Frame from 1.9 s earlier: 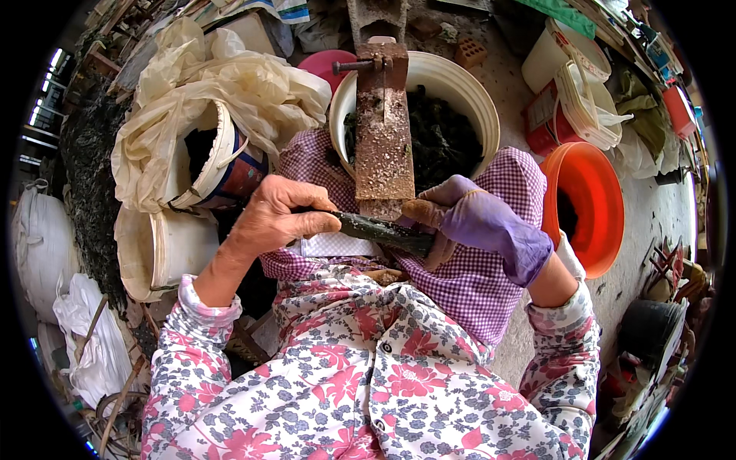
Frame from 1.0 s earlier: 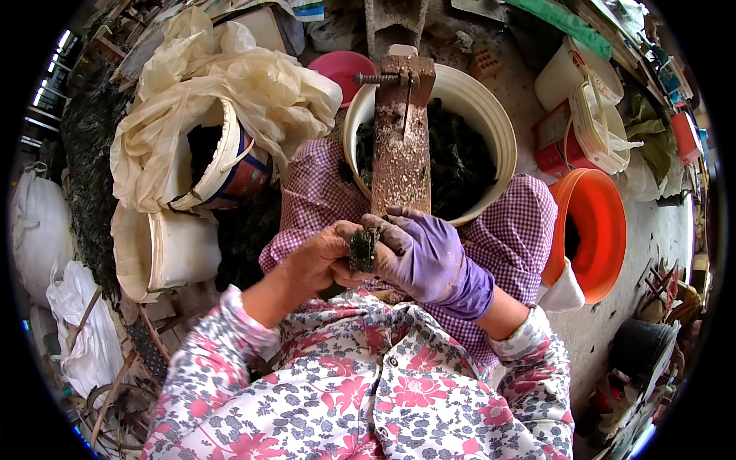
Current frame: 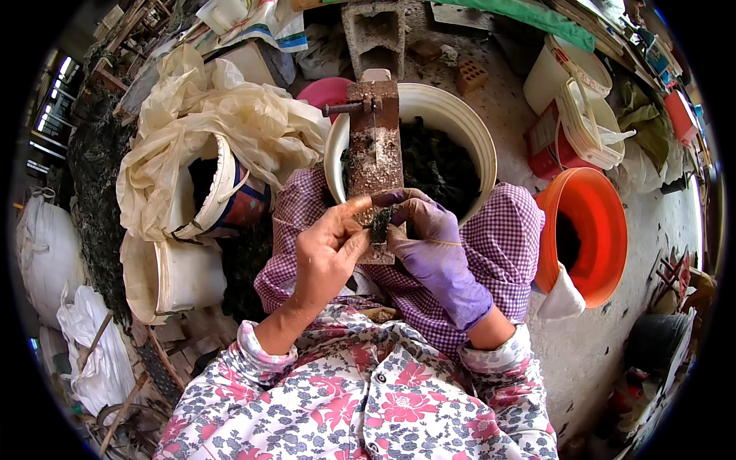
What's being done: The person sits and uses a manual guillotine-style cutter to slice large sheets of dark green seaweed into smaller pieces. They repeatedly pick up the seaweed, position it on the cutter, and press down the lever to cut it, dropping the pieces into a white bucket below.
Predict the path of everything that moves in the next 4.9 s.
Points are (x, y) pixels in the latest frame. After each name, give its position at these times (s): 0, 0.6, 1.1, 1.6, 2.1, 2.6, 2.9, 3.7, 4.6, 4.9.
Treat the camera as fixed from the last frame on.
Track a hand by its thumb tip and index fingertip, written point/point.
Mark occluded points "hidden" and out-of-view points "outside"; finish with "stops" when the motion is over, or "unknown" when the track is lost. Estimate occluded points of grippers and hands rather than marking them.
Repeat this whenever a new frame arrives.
short dark green seaweed strip: (381, 223) (390, 223) (385, 243) (387, 253) (393, 256) (365, 257) (365, 136) (560, 176) hidden hidden
left hand: (368, 230)/(374, 217) (360, 235)/(363, 228) (362, 247)/(364, 236) (382, 244)/(382, 241) (366, 245)/(370, 245) (346, 255)/(347, 248) (342, 146)/(340, 145) (410, 142)/(414, 137) (278, 281)/(261, 286) (306, 301)/(294, 309)
right hand: (386, 231)/(390, 223) (422, 206)/(411, 189) (389, 267)/(382, 241) (379, 266)/(383, 266) (413, 270)/(408, 250) (385, 263)/(385, 248) (397, 140)/(405, 139) (573, 189)/(571, 178) (541, 194)/(534, 180) (543, 196)/(538, 183)

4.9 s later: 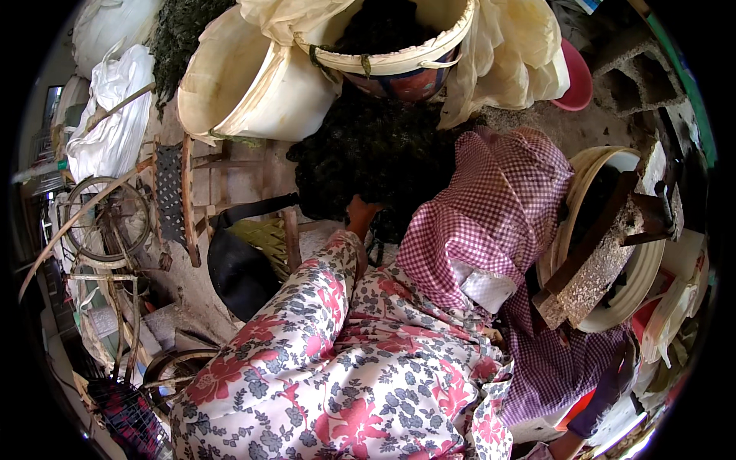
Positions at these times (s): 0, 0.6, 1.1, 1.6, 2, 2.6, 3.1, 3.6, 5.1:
large green seaweed sheet: (368, 184) (385, 151) (330, 110) (472, 115) (545, 219) (539, 210) (567, 192) (621, 218) (623, 363)
left hand: (381, 201)/(361, 195) (342, 72)/(364, 94) unknown
right hand: (622, 349)/(628, 337) (611, 332)/(615, 320) (455, 229)/(486, 160) (573, 170)/(574, 146) (638, 176)/(617, 168) (625, 201)/(579, 183) (665, 244)/(653, 226) unknown

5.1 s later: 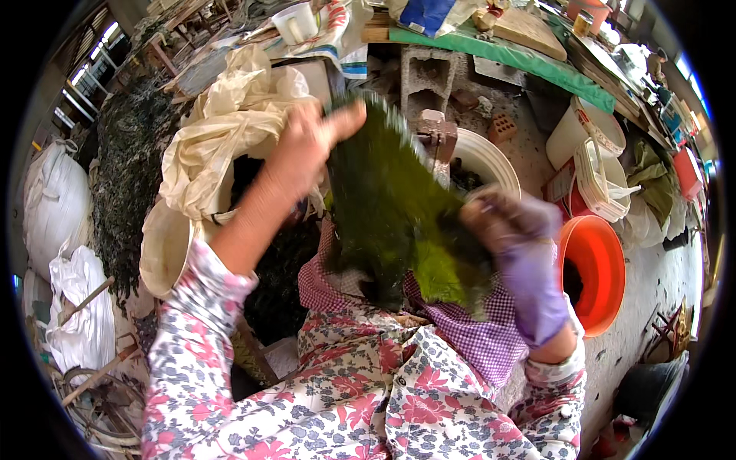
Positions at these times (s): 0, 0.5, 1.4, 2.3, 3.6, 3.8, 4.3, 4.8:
large green seaweed sheet: (397, 213) (419, 245) (417, 248) (407, 250) (483, 210) (482, 166) (532, 246) (535, 206)
left hand: (360, 113)/(356, 104) (433, 206)/(440, 200) (410, 216)/(397, 208) (409, 200)/(384, 223) (385, 223)/(379, 215) (346, 169)/(352, 178) (446, 264)/(442, 214) (476, 212)/(487, 210)
right hand: (464, 213)/(468, 211) (439, 201)/(459, 136) (466, 206)/(456, 204) (442, 224)/(445, 226) (621, 121)/(620, 103) (625, 130)/(619, 114) (584, 147)/(578, 148) (584, 129)/(575, 130)

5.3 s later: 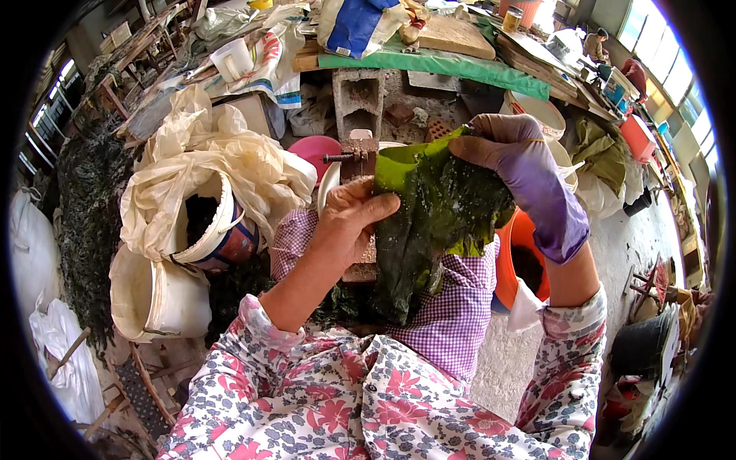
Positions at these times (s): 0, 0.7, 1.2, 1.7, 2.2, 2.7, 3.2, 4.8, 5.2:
large green seaweed sheet: (428, 213) (387, 245) (374, 260) (379, 240) (379, 251) (394, 252) (387, 275) (306, 266) (326, 293)
long green seaweed strip: hidden hidden hidden hidden hidden hidden hidden (257, 169) (190, 214)
left hand: (393, 198)/(397, 175) (375, 200)/(375, 186) (353, 231)/(350, 233) (355, 185)/(353, 193) (349, 193)/(347, 202) (379, 191)/(372, 193) (395, 194)/(392, 201) (206, 9)/(220, 33) unknown
right hand: (453, 143)/(451, 146) (423, 194)/(413, 152) (369, 224)/(370, 218) (373, 177)/(378, 176) (377, 192)/(380, 191) (387, 214)/(387, 206) (401, 248)/(413, 222) (358, 284)/(363, 283) (381, 314)/(384, 310)

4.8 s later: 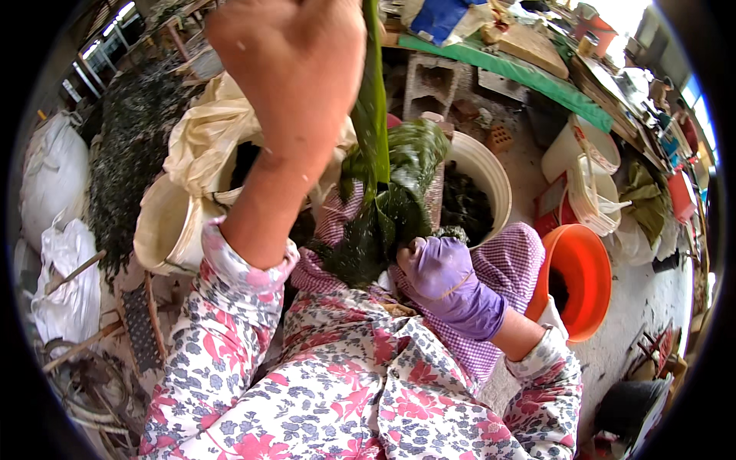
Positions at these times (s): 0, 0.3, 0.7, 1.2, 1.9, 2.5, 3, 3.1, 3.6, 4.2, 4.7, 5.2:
large green seaweed sheet: (379, 224) (363, 265) (334, 270) (412, 286) (369, 271) (406, 255) stops
long green seaweed strip: (373, 109) (282, 138) (252, 156) (243, 162) (313, 167) (395, 214) (390, 266) (396, 267) (399, 223) (417, 220) (411, 215) (415, 222)
right hand: (410, 259)/(415, 259) (413, 298)/(416, 295) (335, 252)/(354, 193) (444, 274)/(438, 264) (349, 299)/(341, 255) (408, 218)/(403, 214) (394, 276)/(368, 275) (400, 273)/(370, 261) (405, 231)/(409, 206) (414, 223)/(410, 208) (426, 215)/(418, 203) (468, 204)/(450, 195)

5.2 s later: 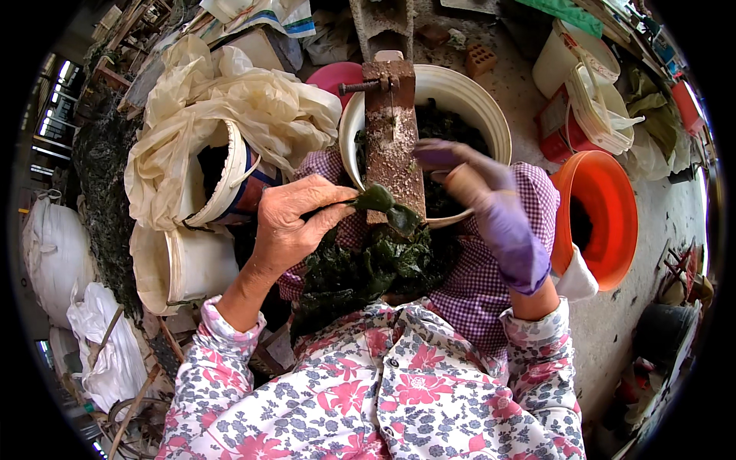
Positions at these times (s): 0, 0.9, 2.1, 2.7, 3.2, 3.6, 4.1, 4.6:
long green seaweed strip: (383, 207) (382, 238) (375, 135) (361, 184) (464, 202) (432, 208) (384, 277) (370, 223)
left hand: (348, 208)/(351, 193) (360, 243)/(362, 232) (367, 146)/(361, 144) (294, 208)/(290, 189) (453, 204)/(451, 206) (428, 214)/(425, 215) (387, 236)/(370, 233) (369, 220)/(378, 240)
right hand: (446, 174)/(422, 159) (408, 250)/(403, 262) (418, 140)/(429, 102) (460, 180)/(454, 193) (486, 198)/(479, 204) (436, 194)/(435, 205) (388, 295)/(367, 296) (380, 238)/(377, 213)

